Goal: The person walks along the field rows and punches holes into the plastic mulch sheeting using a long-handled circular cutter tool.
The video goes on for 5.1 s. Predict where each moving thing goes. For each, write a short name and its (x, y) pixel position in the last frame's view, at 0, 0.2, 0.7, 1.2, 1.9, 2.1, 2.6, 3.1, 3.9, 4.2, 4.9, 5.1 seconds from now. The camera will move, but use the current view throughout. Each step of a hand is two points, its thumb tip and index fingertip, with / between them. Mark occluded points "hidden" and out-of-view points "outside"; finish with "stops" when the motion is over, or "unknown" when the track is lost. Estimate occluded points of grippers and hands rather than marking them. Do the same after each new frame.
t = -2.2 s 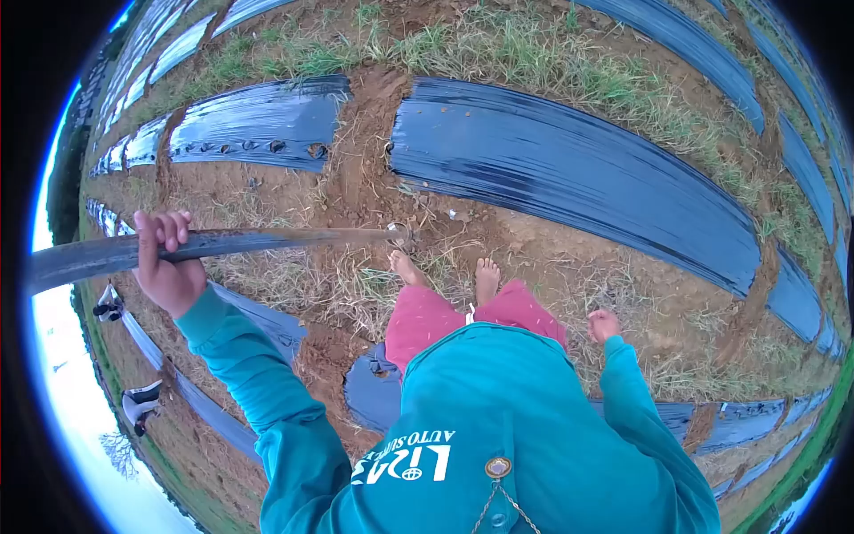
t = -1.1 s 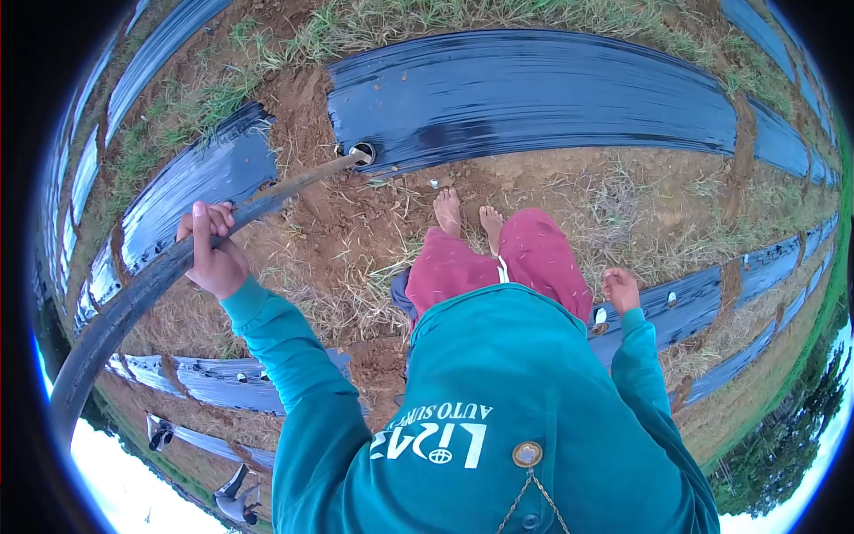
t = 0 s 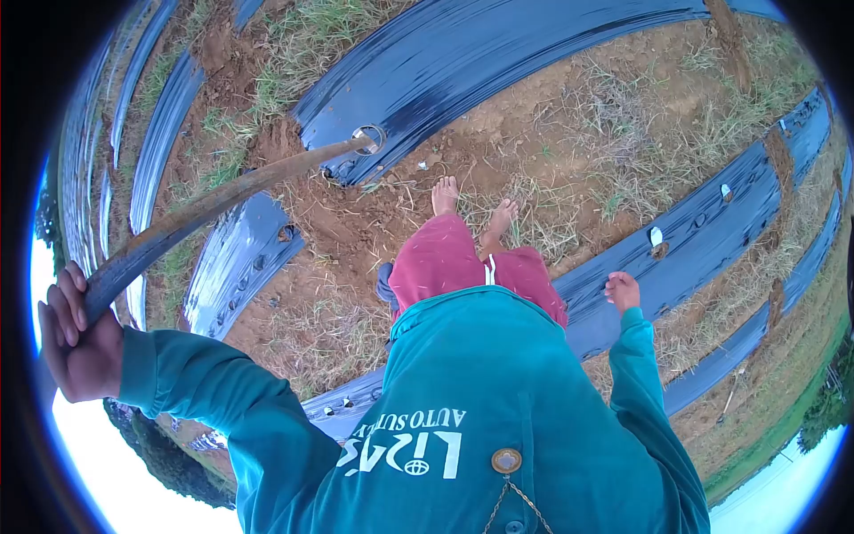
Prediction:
long wooden pole with circular metal cutter: (200, 212) (244, 143) (225, 78) (277, 7) outside outside outside hidden hidden hidden hidden hidden
right hand: (613, 279)/(609, 278) (600, 283)/(597, 281) (568, 309)/(565, 306) (567, 286)/(563, 283) (591, 295)/(587, 291) (617, 270)/(614, 267) (647, 263)/(644, 260) (693, 246)/(691, 243) (682, 216)/(678, 215) (688, 223)/(684, 221) (725, 183)/(722, 180) (748, 178)/(746, 175)

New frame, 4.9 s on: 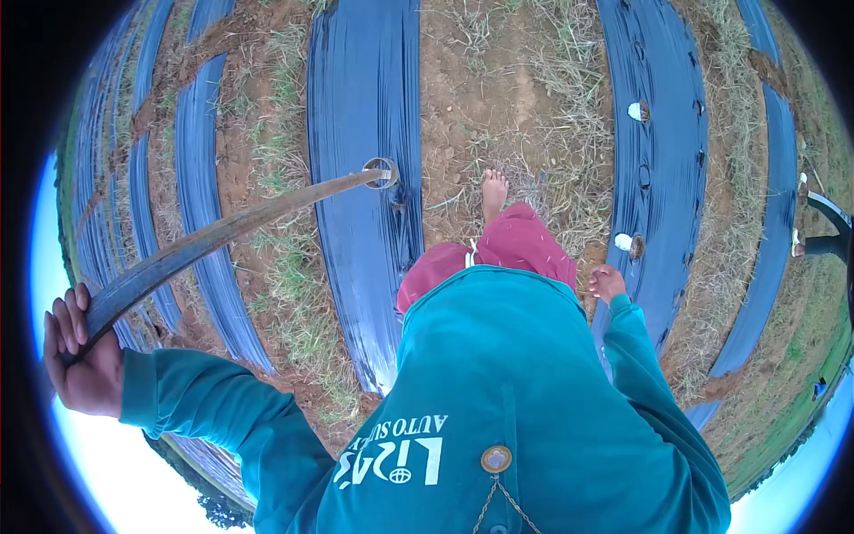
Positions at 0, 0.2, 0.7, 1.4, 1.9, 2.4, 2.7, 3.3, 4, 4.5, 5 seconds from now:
long wooden pole with circular metal cutter: (207, 239) (209, 185) (279, 71) outside outside hidden hidden hidden hidden hidden hidden
right hand: (596, 275)/(592, 272) (616, 233)/(612, 230) (620, 192)/(617, 193) (619, 205)/(616, 204) (625, 79)/(623, 80) (617, 72)/(612, 74) (591, 33)/(587, 34) outside outside unknown

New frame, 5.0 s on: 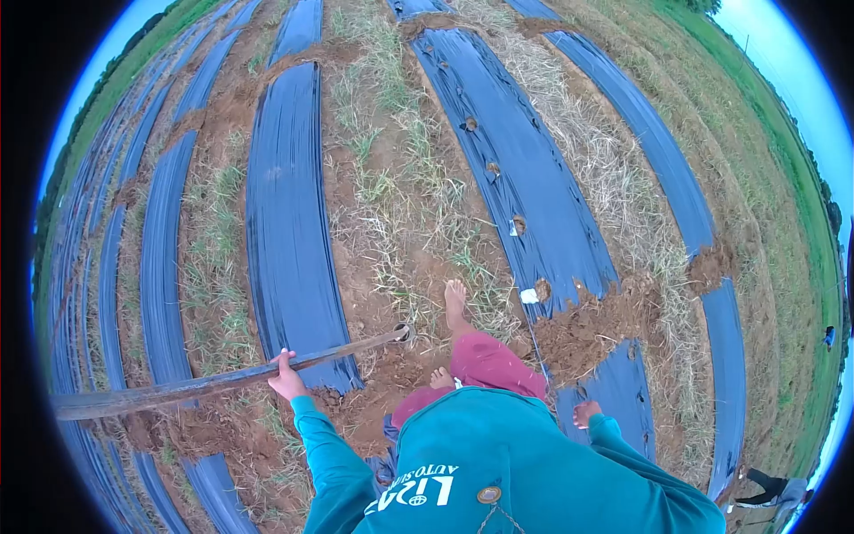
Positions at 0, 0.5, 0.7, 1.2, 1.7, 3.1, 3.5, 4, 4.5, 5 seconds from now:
long wooden pole with circular metal cutter: (260, 372) (248, 314) (256, 297) (243, 395) (374, 454) (439, 228) (343, 223) (240, 314) (201, 374) (203, 404)
left hand: (283, 354)/(287, 356) (278, 291)/(285, 296) (287, 277)/(293, 284) (267, 327)/(275, 335) (342, 411)/(353, 407) (507, 223)/(504, 202) (346, 211)/(360, 208) (210, 361)/(225, 344) unknown
right hand: (576, 405)/(572, 407) (509, 214)/(507, 215) (494, 202)/(492, 204) (481, 177)/(486, 182) (333, 202)/(334, 203) (222, 102)/(220, 108) (202, 32)/(197, 37) (162, 78)/(163, 93) (310, 132)/(313, 133) (322, 128)/(325, 128)

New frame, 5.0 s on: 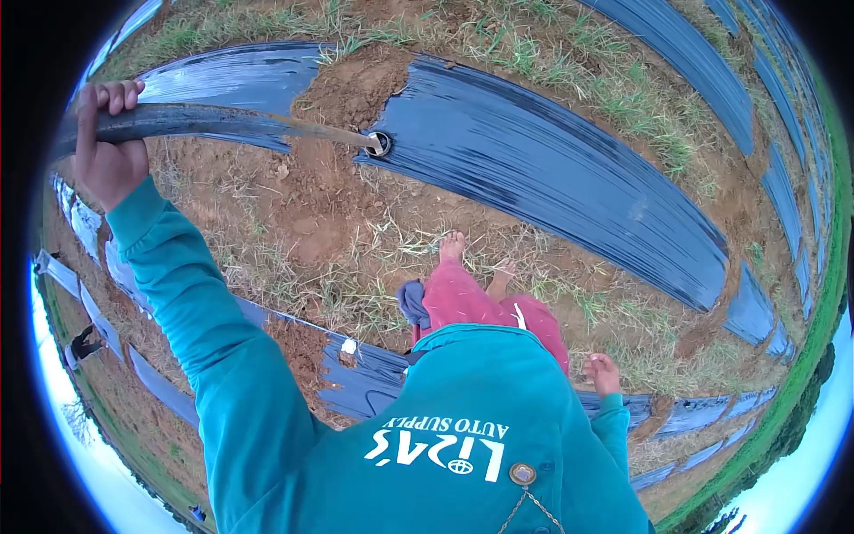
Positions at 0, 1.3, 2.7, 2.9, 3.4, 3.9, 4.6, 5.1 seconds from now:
long wooden pole with circular metal cutter: (213, 119) (357, 140) (440, 223) (477, 234) (470, 153) (591, 181) (660, 201) (732, 301)
left hand: (93, 96)/(109, 99) (176, 64)/(155, 124) (247, 224)/(246, 322) (373, 447)/(293, 491) (467, 117)/(457, 130) (622, 111)/(592, 134) (671, 198)/(664, 208) (764, 280)/(756, 288)
right hand: (595, 357)/(592, 357) (587, 362)/(584, 361) (582, 378)/(579, 377) (592, 371)/(589, 368) (560, 405)/(556, 404) (544, 397)/(540, 396) (582, 398)/(577, 397) (564, 409)/(559, 408)

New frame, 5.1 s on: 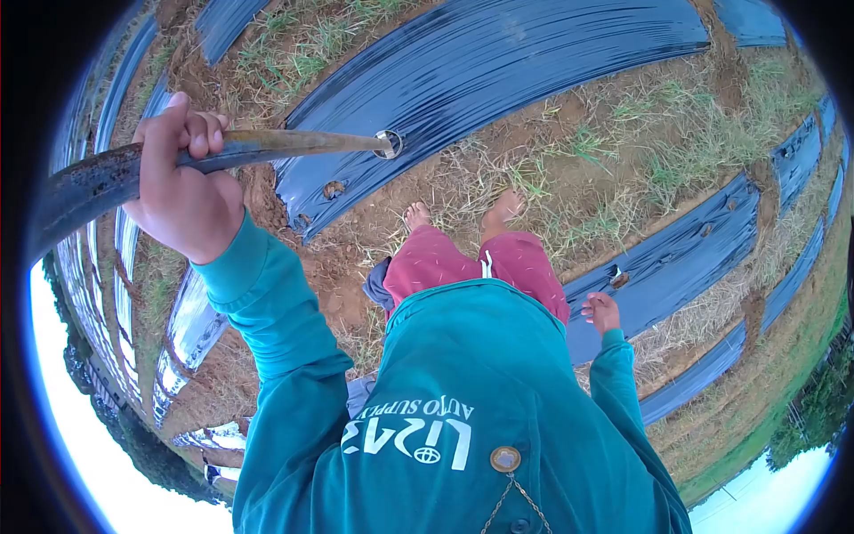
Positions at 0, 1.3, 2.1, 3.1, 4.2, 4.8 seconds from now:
long wooden pole with circular metal cutter: (247, 146) (575, 21) outside hidden hidden hidden
left hand: (177, 105)/(182, 132) outside unknown
right hand: (591, 296)/(588, 298) (652, 292)/(647, 291) (660, 280)/(655, 279) (694, 229)/(688, 228) (732, 227)/(727, 225) (757, 212)/(752, 212)

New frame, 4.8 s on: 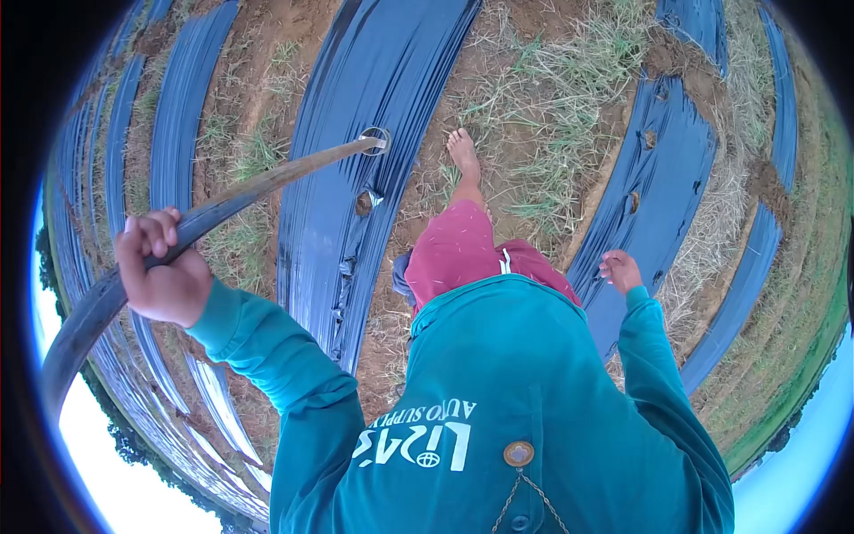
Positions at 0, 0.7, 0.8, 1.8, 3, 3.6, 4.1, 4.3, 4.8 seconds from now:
long wooden pole with circular metal cutter: (227, 204) outside outside hidden hidden hidden hidden hidden hidden
right hand: (609, 260)/(604, 261) (617, 165)/(612, 167) (606, 163)/(602, 166) (633, 169)/(627, 171) (678, 32)/(673, 34) (705, 9)/(701, 11) outside outside unknown

